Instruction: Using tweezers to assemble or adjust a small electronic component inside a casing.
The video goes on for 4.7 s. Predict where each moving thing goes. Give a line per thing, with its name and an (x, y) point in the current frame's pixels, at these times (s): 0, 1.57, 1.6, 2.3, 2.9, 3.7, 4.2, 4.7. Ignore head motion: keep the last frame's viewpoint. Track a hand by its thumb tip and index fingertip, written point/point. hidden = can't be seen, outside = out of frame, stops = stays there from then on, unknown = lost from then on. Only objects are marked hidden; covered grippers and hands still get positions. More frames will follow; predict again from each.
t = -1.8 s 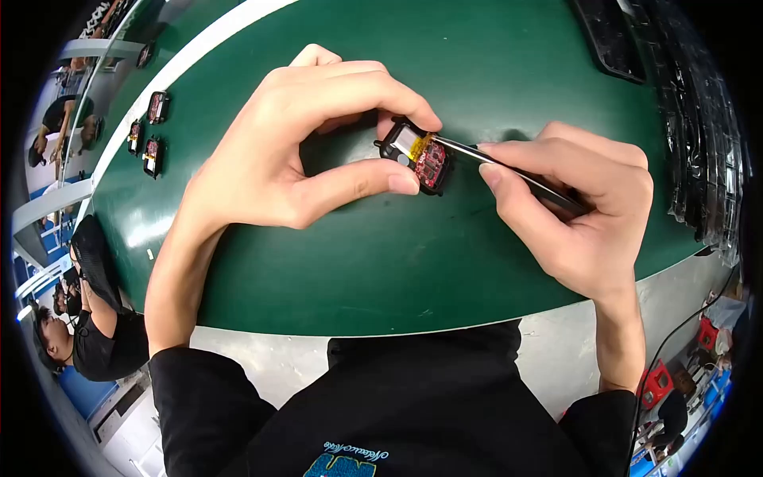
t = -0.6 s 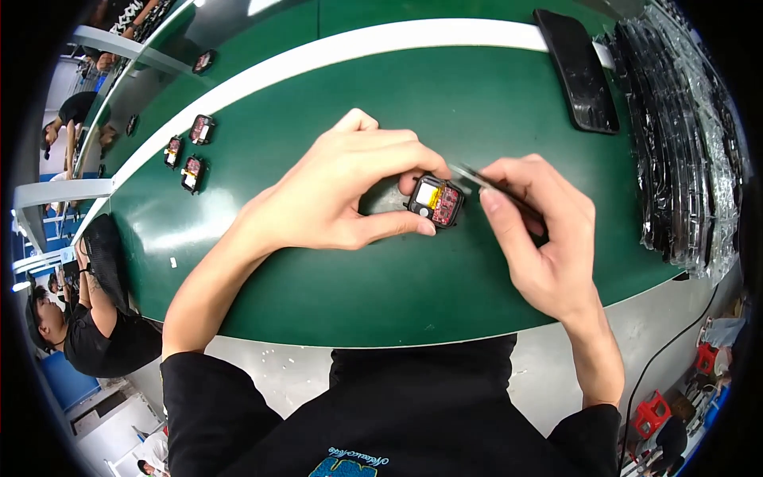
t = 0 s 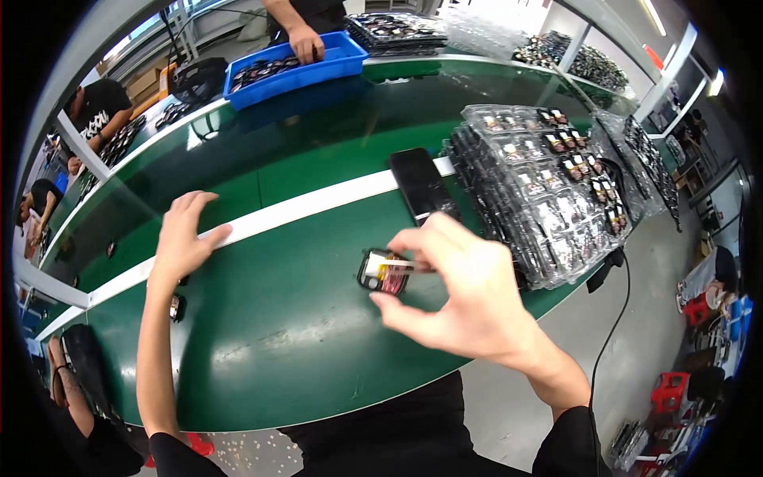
black metal tweezers: (417, 265) (387, 301) (387, 302) (383, 303) (379, 305) (381, 309) (381, 302) (376, 308)
open black smartwatch casing: hidden (333, 303) (333, 305) (334, 305) (331, 308) (331, 314) (328, 309) (343, 316)
left hand: (223, 227)/(213, 196) (337, 335)/(332, 292) (338, 338)/(332, 294) (335, 333)/(331, 289) (328, 338)/(329, 293) (326, 341)/(328, 304) (330, 338)/(333, 291) (309, 304)/(317, 264)
right hand: (390, 291)/(400, 249) (379, 304)/(373, 295) (380, 307)/(373, 298) (379, 308)/(372, 295) (373, 307)/(363, 296) (372, 313)/(362, 302) (375, 308)/(368, 298) (357, 329)/(357, 296)

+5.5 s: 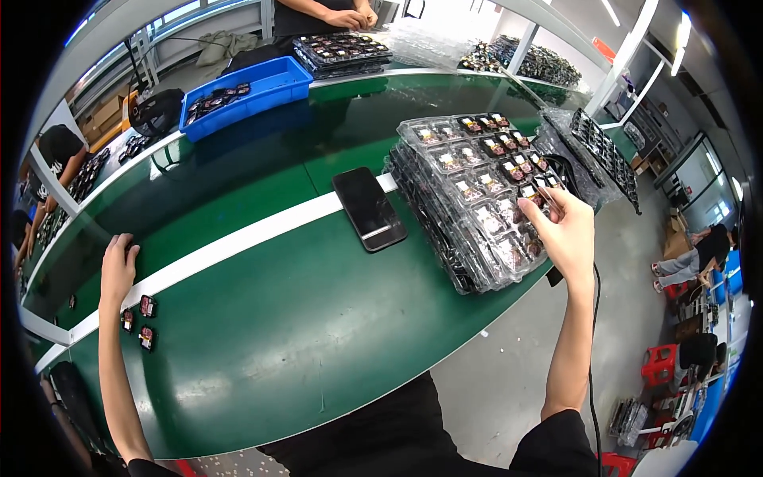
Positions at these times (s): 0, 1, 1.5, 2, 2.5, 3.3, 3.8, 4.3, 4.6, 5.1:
black metal tweezers: (553, 204) (315, 320) (319, 325) (314, 328) (317, 329) (319, 332) (319, 332) (324, 326) (309, 328) (330, 334)
open black smartwatch casing: hidden (269, 328) (274, 334) (274, 332) (276, 339) (275, 342) (275, 342) (274, 341) (263, 343) (277, 351)
left hand: (133, 247)/(129, 238) (280, 351)/(273, 312) (283, 358)/(281, 317) (283, 356)/(278, 319) (274, 365)/(276, 327) (278, 365)/(275, 332) (276, 364)/(274, 333) (280, 364)/(280, 326) (286, 360)/(283, 328) (260, 338)/(258, 295)
right hand: (523, 205)/(540, 194) (312, 323)/(306, 317) (312, 324)/(309, 321) (312, 328)/(302, 318) (310, 328)/(307, 324) (314, 334)/(306, 328) (314, 334)/(306, 327) (318, 328)/(313, 321) (304, 336)/(298, 323) (317, 357)/(314, 328)

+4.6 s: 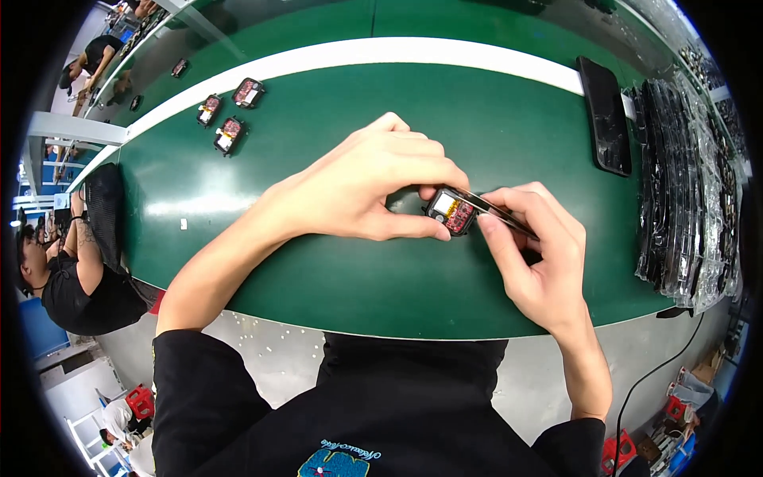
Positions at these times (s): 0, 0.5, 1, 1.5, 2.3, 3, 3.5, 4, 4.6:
black metal tweezers: (501, 216) (523, 239) (720, 282) (719, 317) (511, 205) (502, 217) (489, 210) (498, 223) (498, 226)
open black smartwatch casing: (451, 211) (488, 231) (714, 254) hidden hidden hidden hidden hidden hidden
open black smartwatch casing: (180, 68) (180, 68) (219, 55) (268, 43) (450, 192) (446, 196) (446, 196) (437, 208) (437, 211)
left hand: (439, 238)/(465, 195) (424, 194)/(449, 135) (206, 54)/(201, 45) (267, 52)/(289, 15) (426, 219)/(452, 170) (425, 232)/(450, 172) (424, 228)/(445, 178) (407, 243)/(436, 186) (414, 242)/(431, 190)
right hand: (485, 221)/(489, 201) (485, 256)/(509, 219) (704, 261)/(719, 260) (717, 294)/(724, 282) (499, 206)/(494, 187) (490, 213)/(490, 201) (488, 208)/(486, 190) (489, 224)/(485, 207) (486, 224)/(482, 209)

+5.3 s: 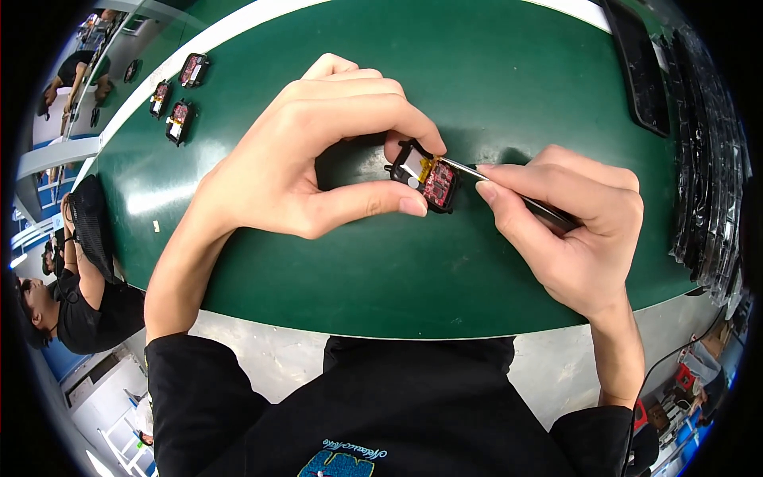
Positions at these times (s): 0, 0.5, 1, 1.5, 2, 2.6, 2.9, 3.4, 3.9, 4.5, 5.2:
black metal tweezers: (510, 191) (505, 189) (509, 193) (504, 197) (502, 172) (549, 220) hidden hidden (615, 198) (521, 195) (507, 193)
open black smartwatch casing: (426, 176) (422, 174) (426, 173) (426, 174) (426, 171) (504, 203) hidden hidden hidden hidden hidden
open black smartwatch casing: (131, 70) (131, 70) (131, 70) (131, 70) (131, 70) (131, 70) (157, 47) (217, 6) (441, 149) (439, 181) (442, 174)
left hand: (399, 220)/(418, 148) (396, 217)/(418, 145) (397, 210)/(422, 147) (401, 213)/(426, 150) (410, 211)/(440, 149) (266, 28)/outside (178, 44)/(166, 44) (229, 18)/outside (420, 202)/(459, 93) (421, 231)/(446, 141) (422, 222)/(439, 141)
right hand: (494, 191)/(489, 170) (490, 189)/(482, 169) (495, 189)/(488, 171) (493, 189)/(488, 172) (491, 184)/(494, 162) (496, 232)/(534, 169) unknown

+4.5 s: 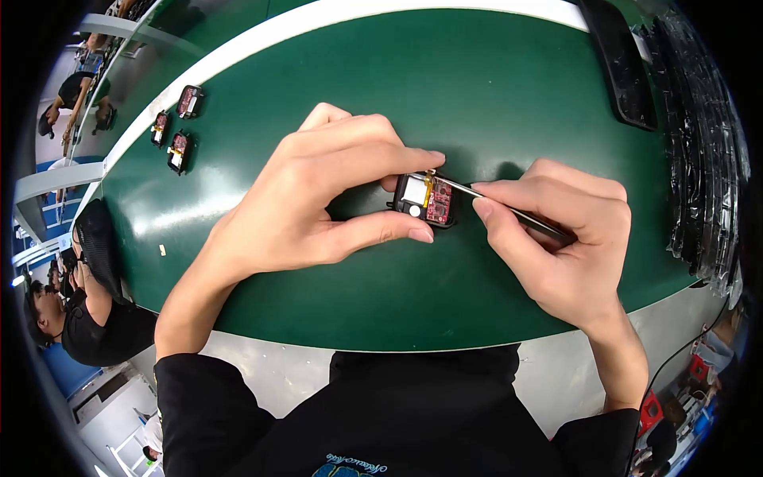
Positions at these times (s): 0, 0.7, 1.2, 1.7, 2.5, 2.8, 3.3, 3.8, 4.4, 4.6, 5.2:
black metal tweezers: (505, 207) (491, 206) (500, 213) (501, 214) (500, 216) (498, 225) (490, 210) (491, 224) (477, 197) (459, 199) hidden
open black smartwatch casing: (426, 199) (427, 193) (419, 204) (419, 208) (421, 206) (422, 208) (425, 208) (434, 205) (444, 205) (428, 207) hidden
open black smartwatch casing: (190, 101) (190, 101) (190, 101) (190, 101) (190, 101) (190, 101) (190, 101) (190, 101) (190, 101) (190, 101) (226, 90)
left hand: (411, 248)/(430, 160) (412, 239)/(423, 161) (397, 256)/(417, 172) (393, 258)/(415, 174) (400, 256)/(418, 178) (403, 247)/(416, 181) (409, 244)/(431, 178) (408, 237)/(437, 182) (409, 241)/(446, 171) (380, 244)/(416, 169) (225, 110)/(225, 77)
right hand: (491, 206)/(486, 192) (491, 205)/(484, 179) (485, 211)/(478, 191) (490, 213)/(480, 195) (487, 212)/(477, 198) (488, 216)/(478, 201) (478, 216)/(475, 197) (484, 217)/(481, 204) (448, 237)/(457, 166) (430, 235)/(440, 181) unknown

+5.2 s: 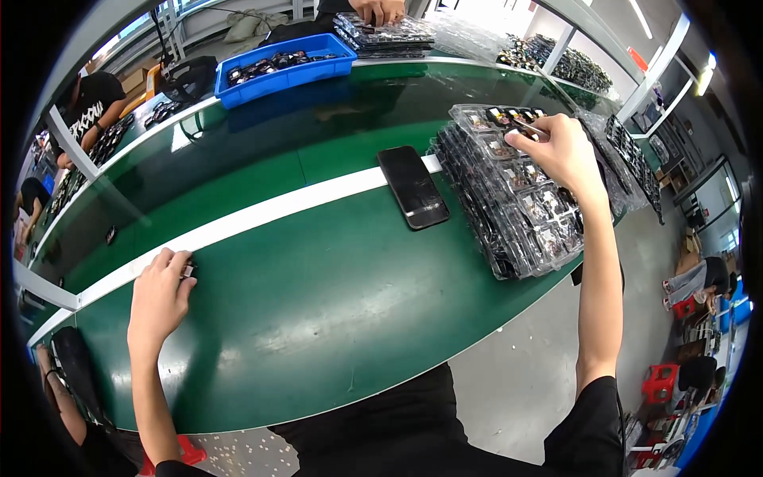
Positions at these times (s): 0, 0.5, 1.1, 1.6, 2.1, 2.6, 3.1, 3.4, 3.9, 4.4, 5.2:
black metal tweezers: (534, 129) (384, 281) (345, 307) (341, 308) (330, 310) (341, 314) (341, 316) (339, 319) (327, 316) (407, 266) (430, 271)
open black smartwatch casing: (187, 270) (292, 305) (299, 316) (297, 314) (296, 314) (294, 322) (293, 324) (295, 323) (293, 321) (379, 260) hidden
open black smartwatch casing: (111, 235) (111, 235) (111, 235) (111, 235) (111, 235) (111, 235) (111, 235) (111, 235) (111, 235) (153, 250) (307, 287)
left hand: (187, 283)/(185, 260) (303, 324)/(303, 289) (303, 343)/(296, 300) (300, 344)/(297, 298) (301, 342)/(293, 302) (291, 355)/(292, 309) (297, 355)/(293, 313) (299, 353)/(295, 313) (298, 346)/(300, 302) (186, 234)/(179, 204) (315, 311)/(322, 294)
right hand: (512, 138)/(538, 140) (385, 285)/(371, 270) (341, 311)/(333, 303) (338, 309)/(329, 302) (336, 313)/(323, 301) (338, 315)/(327, 307) (336, 315)/(324, 309) (338, 318)/(326, 311) (319, 334)/(311, 307) (382, 283)/(387, 237) (426, 276)/(414, 262)

